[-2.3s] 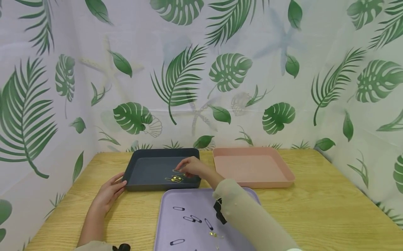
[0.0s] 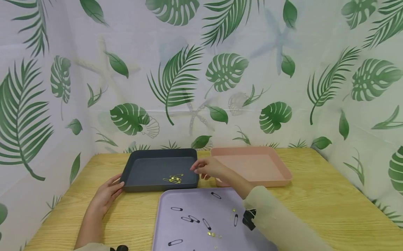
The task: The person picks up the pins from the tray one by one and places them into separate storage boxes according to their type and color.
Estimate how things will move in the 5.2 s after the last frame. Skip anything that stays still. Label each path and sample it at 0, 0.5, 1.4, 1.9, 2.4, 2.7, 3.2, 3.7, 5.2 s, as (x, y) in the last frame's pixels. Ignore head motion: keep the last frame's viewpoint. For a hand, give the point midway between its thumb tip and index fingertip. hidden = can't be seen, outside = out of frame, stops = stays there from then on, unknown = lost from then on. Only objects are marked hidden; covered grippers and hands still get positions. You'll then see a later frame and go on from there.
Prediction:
gold safety pin: (232, 213) (232, 213) (232, 213) (232, 213) (232, 215) (233, 213) (234, 211) (235, 209) (227, 204)
right hand: (200, 167) (215, 176) (231, 196) (235, 203) (236, 205) (236, 205) (237, 205) (238, 204) (231, 197)

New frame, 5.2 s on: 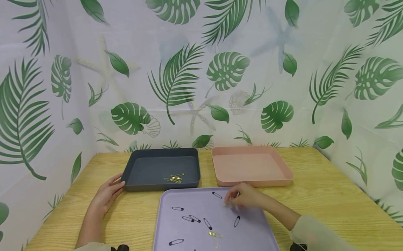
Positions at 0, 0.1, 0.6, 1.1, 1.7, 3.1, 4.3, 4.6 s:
gold safety pin: (228, 204) (226, 202) (216, 196) (205, 189) (193, 180) (178, 172) hidden hidden
right hand: (232, 197) (231, 195) (223, 189) (213, 183) (203, 175) (187, 167) (193, 169) (197, 173)

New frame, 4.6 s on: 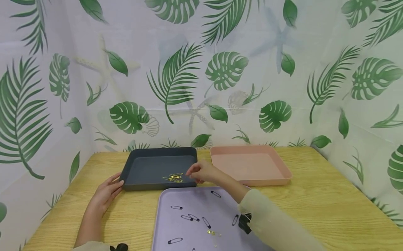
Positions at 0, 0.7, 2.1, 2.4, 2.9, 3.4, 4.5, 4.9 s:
gold safety pin: (212, 232) (212, 232) (212, 232) (212, 233) (212, 235) (211, 235) (221, 216) (222, 211)
gold safety pin: (216, 234) (216, 234) (216, 234) (215, 234) (214, 236) (214, 238) (223, 218) (224, 214)
right hand: (196, 172) (209, 193) (222, 225) (222, 225) (222, 225) (222, 226) (231, 208) (232, 203)

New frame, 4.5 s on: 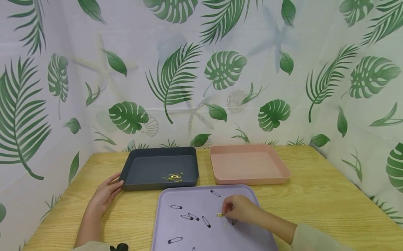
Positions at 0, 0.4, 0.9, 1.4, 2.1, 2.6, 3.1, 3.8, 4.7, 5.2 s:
gold safety pin: (221, 215) (222, 210) (222, 209) (223, 213) (223, 212) (215, 196) (206, 186) (188, 172) (180, 169) (174, 173)
gold safety pin: (223, 217) (224, 213) (227, 216) (231, 217) stops
right hand: (230, 207) (231, 202) (233, 201) (232, 205) (232, 204) (223, 191) (214, 181) (198, 168) (191, 166) (185, 169)

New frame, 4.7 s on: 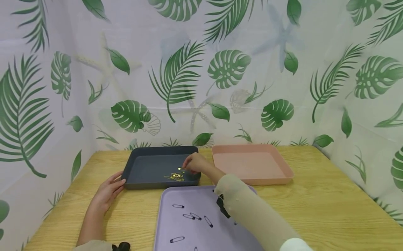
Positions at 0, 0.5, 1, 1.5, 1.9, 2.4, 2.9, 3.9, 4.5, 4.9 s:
gold safety pin: (182, 169) (176, 172) (174, 175) hidden hidden hidden hidden hidden hidden hidden
right hand: (193, 165) (187, 168) (186, 169) (187, 168) (193, 168) (211, 176) (229, 191) (238, 204) stops

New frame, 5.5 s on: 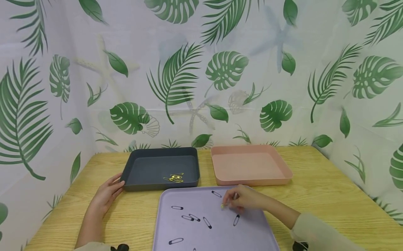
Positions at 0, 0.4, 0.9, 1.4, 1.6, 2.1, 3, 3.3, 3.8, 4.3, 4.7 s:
gold safety pin: (225, 205) (219, 198) (208, 189) (197, 184) (194, 181) (189, 176) (176, 173) (175, 174) (175, 177) hidden hidden
right hand: (231, 199) (225, 192) (215, 184) (205, 179) (202, 177) (198, 171) (186, 169) (185, 170) (186, 170) (188, 167) (202, 165)

